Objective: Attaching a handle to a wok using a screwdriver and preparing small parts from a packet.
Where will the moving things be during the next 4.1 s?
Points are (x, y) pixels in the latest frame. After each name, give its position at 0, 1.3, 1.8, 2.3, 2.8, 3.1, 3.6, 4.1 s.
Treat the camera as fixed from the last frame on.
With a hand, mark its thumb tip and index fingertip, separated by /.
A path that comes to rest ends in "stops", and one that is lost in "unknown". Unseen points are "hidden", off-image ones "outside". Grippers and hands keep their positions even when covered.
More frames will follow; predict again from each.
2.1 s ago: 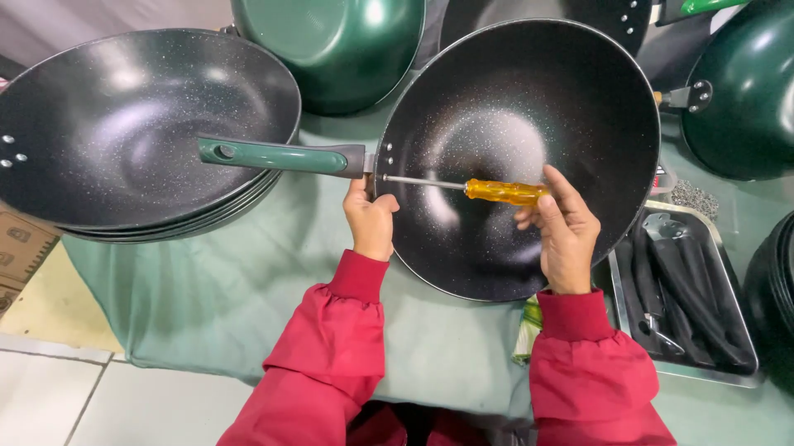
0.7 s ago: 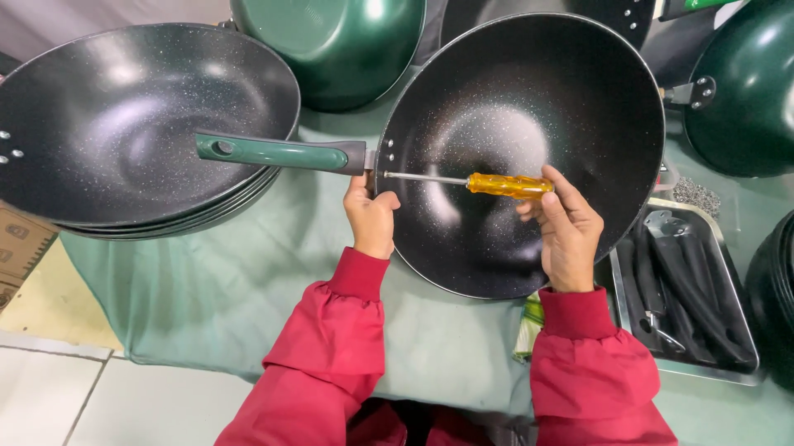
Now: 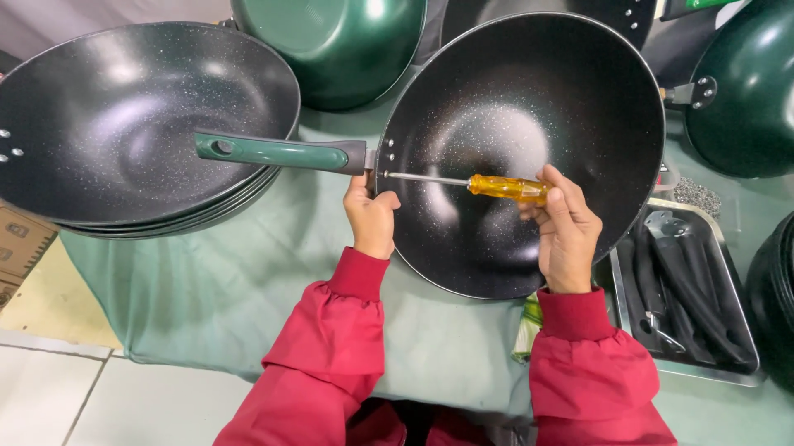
yellow-handled screwdriver: (490, 186) (487, 187) (485, 191) (486, 186) (483, 184) (482, 185) (673, 315) (632, 313)
right hand: (553, 190)/(549, 168) (549, 191)/(543, 179) (544, 186)/(537, 180) (552, 190)/(546, 172) (547, 183)/(534, 174) (534, 190)/(534, 172) (770, 346)/(778, 342) (648, 338)/(666, 343)

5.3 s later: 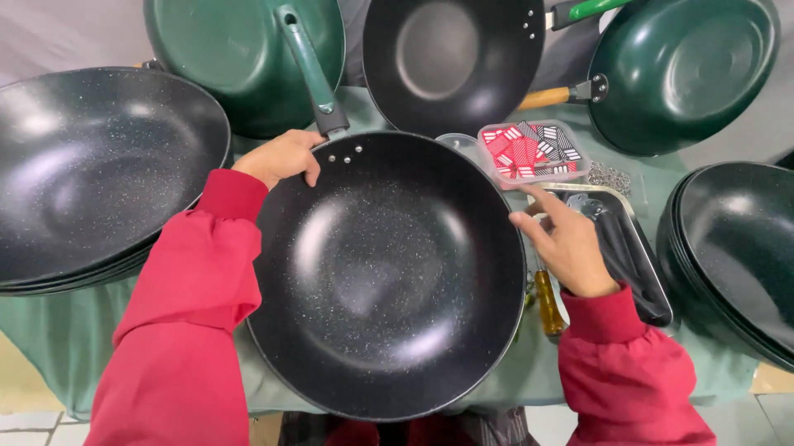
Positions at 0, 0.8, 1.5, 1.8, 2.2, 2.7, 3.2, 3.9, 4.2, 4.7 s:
black speckled wok with dark green handle: (385, 273) (389, 305) (346, 228) (344, 230) (365, 219) stops
red and white paper tag: hidden hidden hidden hidden hidden hidden (534, 155) (548, 146) (541, 135) (547, 131)
left hand: (315, 183)/(331, 159) (349, 190)/(381, 170) (349, 205)/(380, 189) (366, 205)/(402, 193) (485, 155)/(493, 156) (509, 159)/(510, 157) (517, 159)/(518, 150) (536, 150)/(534, 149) (530, 142)/(529, 138) (550, 138)/(537, 125)
right hand: (512, 213)/(519, 187) (508, 298)/(494, 291) (400, 326)/(412, 285) (456, 326)/(438, 310) (565, 158)/(561, 151) (538, 152)/(534, 136) (571, 135)/(572, 138) (597, 154)/(597, 156) (593, 178)/(594, 179) (618, 164)/(618, 167)

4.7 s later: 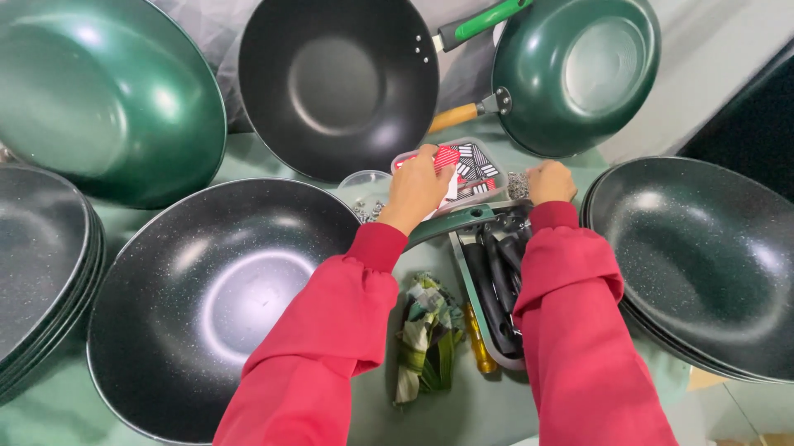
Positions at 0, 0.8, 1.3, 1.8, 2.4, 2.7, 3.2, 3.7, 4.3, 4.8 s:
red and white paper tag: (445, 161) (447, 172) (408, 213) (364, 317) (384, 322) (374, 313) (357, 317) (350, 356) (368, 341) (373, 352)
small metal ball chain: hidden (523, 153) (468, 186) (396, 274) (387, 299) (383, 311) (376, 330) (381, 326) hidden hidden
white-backed paper tag: hidden hidden (441, 188) (429, 200) stops
left hand: (448, 168)/(436, 155) (457, 184)/(445, 172) (415, 199)/(430, 209) (396, 316)/(382, 352) (393, 334)/(377, 347) (383, 328)/(366, 336) (376, 337)/(368, 336) (374, 347)/(375, 375) (382, 350)/(379, 353) (372, 363)/(382, 341)
right hand: (536, 174)/(537, 176) (527, 153)/(530, 161) (488, 161)/(483, 167) (409, 268)/(407, 276) (399, 322)/(387, 306) (391, 326)/(374, 320) (388, 330)/(380, 322) (390, 326)/(389, 321) (373, 333)/(374, 326) (371, 347)/(374, 338)

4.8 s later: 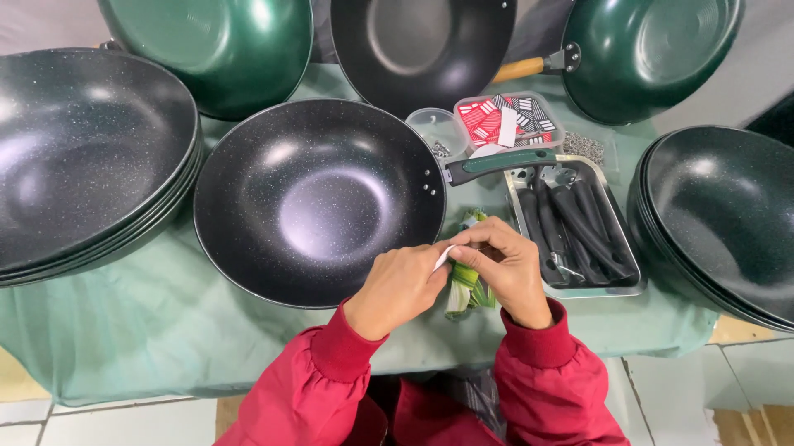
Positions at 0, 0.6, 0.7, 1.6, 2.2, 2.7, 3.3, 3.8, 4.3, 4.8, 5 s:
red and white paper tag: (443, 258) (439, 286) (439, 288) (436, 244) (434, 248) (430, 248) (392, 257) (430, 244) (503, 255) (522, 241) (528, 237)
small metal ball chain: hidden (458, 257) (458, 257) (451, 238) (453, 239) (435, 239) (393, 239) (441, 244) (516, 240) hidden hidden
left hand: (444, 264)/(450, 251) (452, 259)/(458, 256) (457, 259)/(460, 256) (429, 239)/(422, 242) (421, 231)/(416, 235) (421, 245)/(417, 252) (359, 229)/(360, 232) (410, 240)/(404, 245) (495, 235)/(489, 232) (542, 212)/(537, 209) (543, 207)/(539, 207)
right hand: (447, 248)/(451, 241) (458, 261)/(462, 252) (458, 263)/(463, 253) (474, 241)/(469, 225) (473, 246)/(472, 244) (446, 230)/(436, 233) (423, 255)/(417, 257) (466, 249)/(462, 247) (525, 245)/(519, 237) (538, 229)/(536, 225) (541, 227)/(539, 226)

